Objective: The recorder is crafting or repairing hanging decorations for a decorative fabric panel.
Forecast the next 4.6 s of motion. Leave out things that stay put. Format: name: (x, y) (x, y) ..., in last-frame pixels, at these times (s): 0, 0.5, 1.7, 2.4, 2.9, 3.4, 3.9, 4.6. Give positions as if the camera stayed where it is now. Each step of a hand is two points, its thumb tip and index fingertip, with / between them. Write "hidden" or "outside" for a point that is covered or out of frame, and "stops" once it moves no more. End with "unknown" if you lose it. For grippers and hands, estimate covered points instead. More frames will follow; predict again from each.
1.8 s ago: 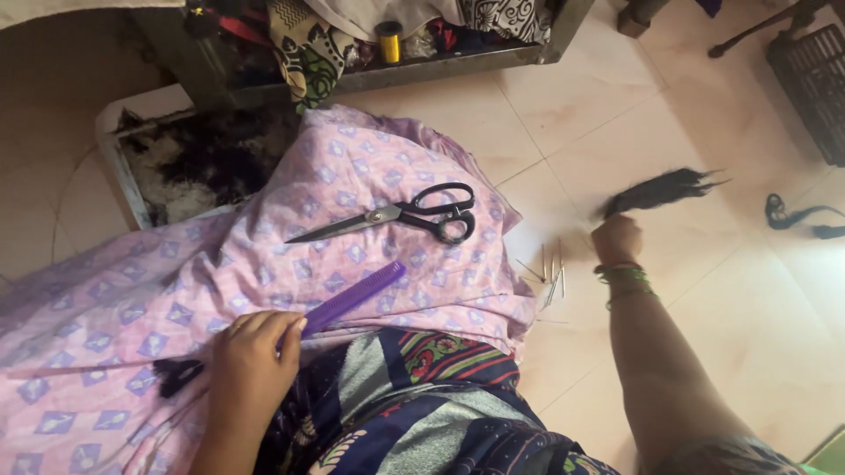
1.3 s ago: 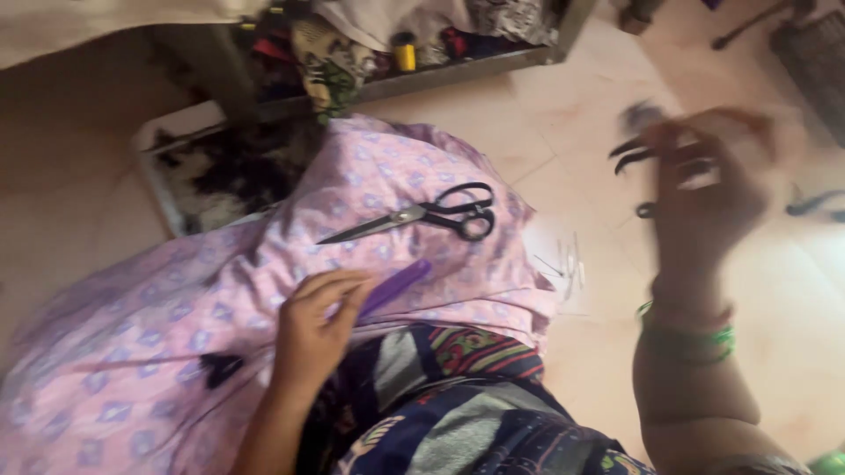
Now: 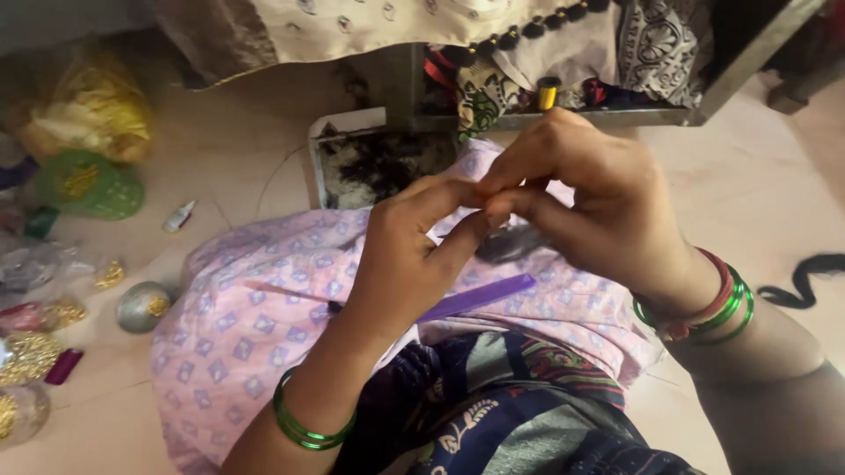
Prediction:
black thread bundle: (502, 231) (461, 246) (415, 168) (263, 224) (366, 189) (391, 173) (419, 174) (418, 204)
left hand: (495, 219)/(493, 192) (472, 225)/(473, 210) (280, 146)/(281, 155) (257, 168)/(252, 163) (348, 177)/(340, 169) (366, 171)/(354, 162) (358, 186)/(345, 178) (398, 199)/(392, 205)
right hand: (502, 203)/(504, 188) (488, 202)/(489, 187) (587, 143)/(575, 165) (515, 219)/(509, 212) (395, 205)/(375, 191) (418, 177)/(401, 168) (500, 174)/(496, 178) (445, 211)/(435, 203)

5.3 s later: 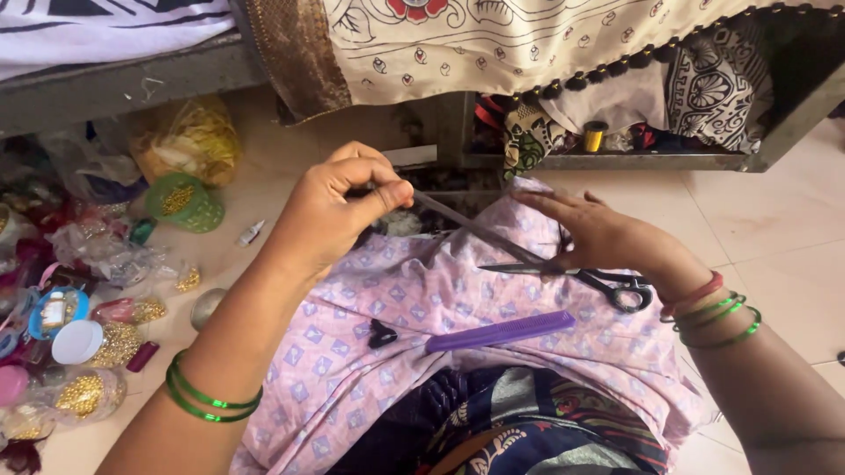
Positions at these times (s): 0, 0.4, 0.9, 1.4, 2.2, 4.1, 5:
black thread bundle: (462, 222) (416, 225) (428, 231) (474, 202) (460, 211) hidden (68, 463)
left hand: (407, 195)/(405, 200) (354, 184)/(356, 188) (443, 205)/(430, 234) (381, 207)/(384, 228) (422, 201)/(415, 207) (83, 318)/(87, 308) outside
right hand: (547, 260)/(524, 207) (547, 251)/(539, 194) (459, 241)/(447, 220) (601, 191)/(596, 194) (503, 196)/(499, 197) (651, 117)/(644, 110) (378, 277)/(374, 268)

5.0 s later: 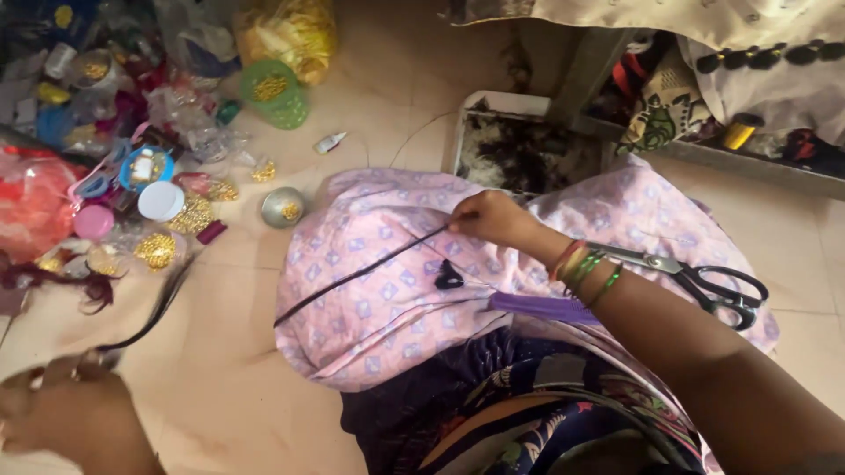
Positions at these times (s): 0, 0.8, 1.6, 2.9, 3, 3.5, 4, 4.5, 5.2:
black-handled scissors: (671, 267) (671, 267) (671, 267) (727, 298) (712, 283) (714, 262) (732, 272) stops
black thread bundle: (152, 317) (496, 159) (464, 202) (452, 197) (454, 196) (443, 189) (453, 183) (460, 205) (463, 194)
thin black thread strand: (363, 272) (406, 257) stops
left hand: (103, 352)/(95, 350) (429, 134)/(426, 132) (610, 212)/(607, 193) (553, 188)/(547, 192) (557, 189)/(551, 192) (546, 191)/(541, 192) (574, 204)/(568, 205) (595, 234)/(594, 236) (598, 222)/(598, 216)
right hand: (456, 230)/(453, 220) (587, 196)/(576, 200) (592, 228)/(582, 224) (696, 376)/(686, 354) (678, 368)/(667, 358) (656, 360)/(667, 340) (650, 253)/(646, 247) (620, 241)/(622, 216) (638, 232)/(636, 213)

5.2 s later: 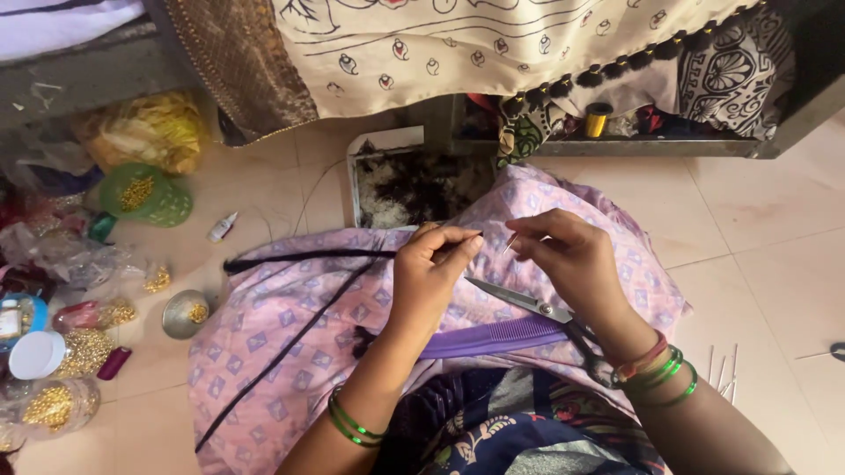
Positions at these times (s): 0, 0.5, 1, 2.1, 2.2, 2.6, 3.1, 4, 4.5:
black thread bundle: (343, 253) (341, 258) (339, 257) (346, 257) (345, 259) (342, 262) (377, 270) (442, 141) (460, 154)
long sewing needle: (510, 243) (482, 248) (473, 251) (480, 251) (480, 251) (477, 251) (474, 224) (463, 84) (469, 82)
left hand: (479, 245)/(477, 239) (468, 245)/(470, 239) (465, 249)/(464, 243) (486, 270)/(483, 259) (483, 268)/(482, 260) (480, 265)/(476, 260) (473, 266)/(473, 263) outside/(437, 2) (483, 32)/(480, 87)
right hand: (516, 244)/(510, 226) (490, 265)/(490, 251) (482, 266)/(482, 253) (493, 256)/(486, 245) (492, 251)/(488, 244) (490, 248)/(486, 239) (526, 210)/(531, 198) (468, 243)/(466, 229) (536, 21)/(540, 6)

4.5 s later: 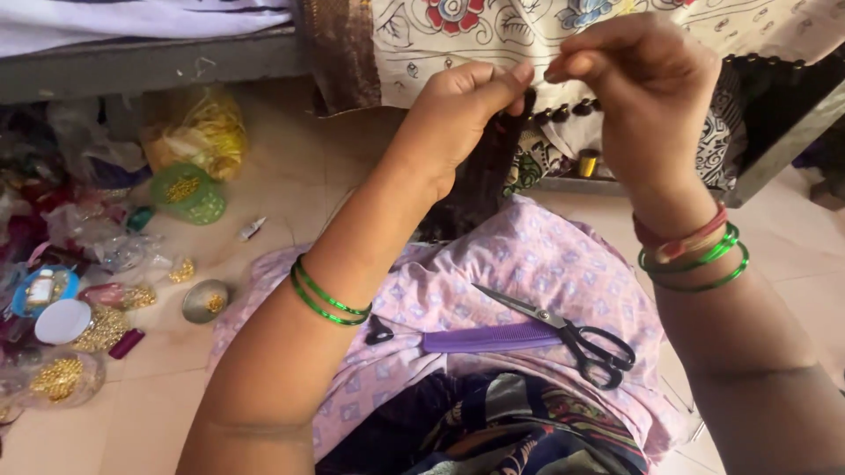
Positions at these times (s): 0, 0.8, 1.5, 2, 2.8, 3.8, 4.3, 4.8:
black thread bundle: (495, 158) (594, 143) (504, 241) (531, 272) stops
black thread bundle with needle: (797, 350) (797, 350) (797, 350) (797, 350) outside (551, 243) (521, 230) (509, 250)
long sewing needle: (544, 73) (606, 182) (626, 217) (625, 294) (625, 294) (625, 294) hidden hidden
left hand: (526, 63)/(517, 106) (515, 236)/(516, 254) (433, 265)/(430, 259) (446, 251)/(445, 234) (449, 252)/(450, 243) (424, 298)/(416, 291) (509, 282)/(495, 288) (449, 301)/(444, 286)

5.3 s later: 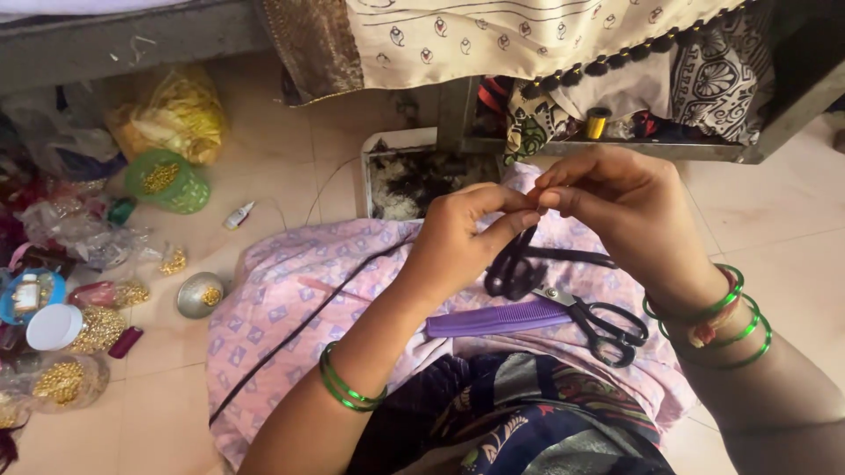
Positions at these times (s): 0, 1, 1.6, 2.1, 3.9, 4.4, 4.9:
black thread bundle with needle: (512, 264) (669, 199) (588, 173) (574, 190) (601, 103) (714, 48) hidden
cream printed fabric with black tassels: (488, 40) (488, 40) (537, 51) (536, 53) (540, 32) (542, 34) (541, 21)
left hand: (531, 220)/(530, 210) (479, 245)/(473, 209) (521, 178)/(518, 160) (528, 187)/(513, 150) (529, 152)/(548, 153) (520, 149)/(537, 157) (527, 165)/(527, 151)
right hand: (553, 197)/(551, 187) (768, 127)/(734, 121) (548, 193)/(540, 190) (552, 197)/(544, 196) (717, 26)/(734, 16) unknown

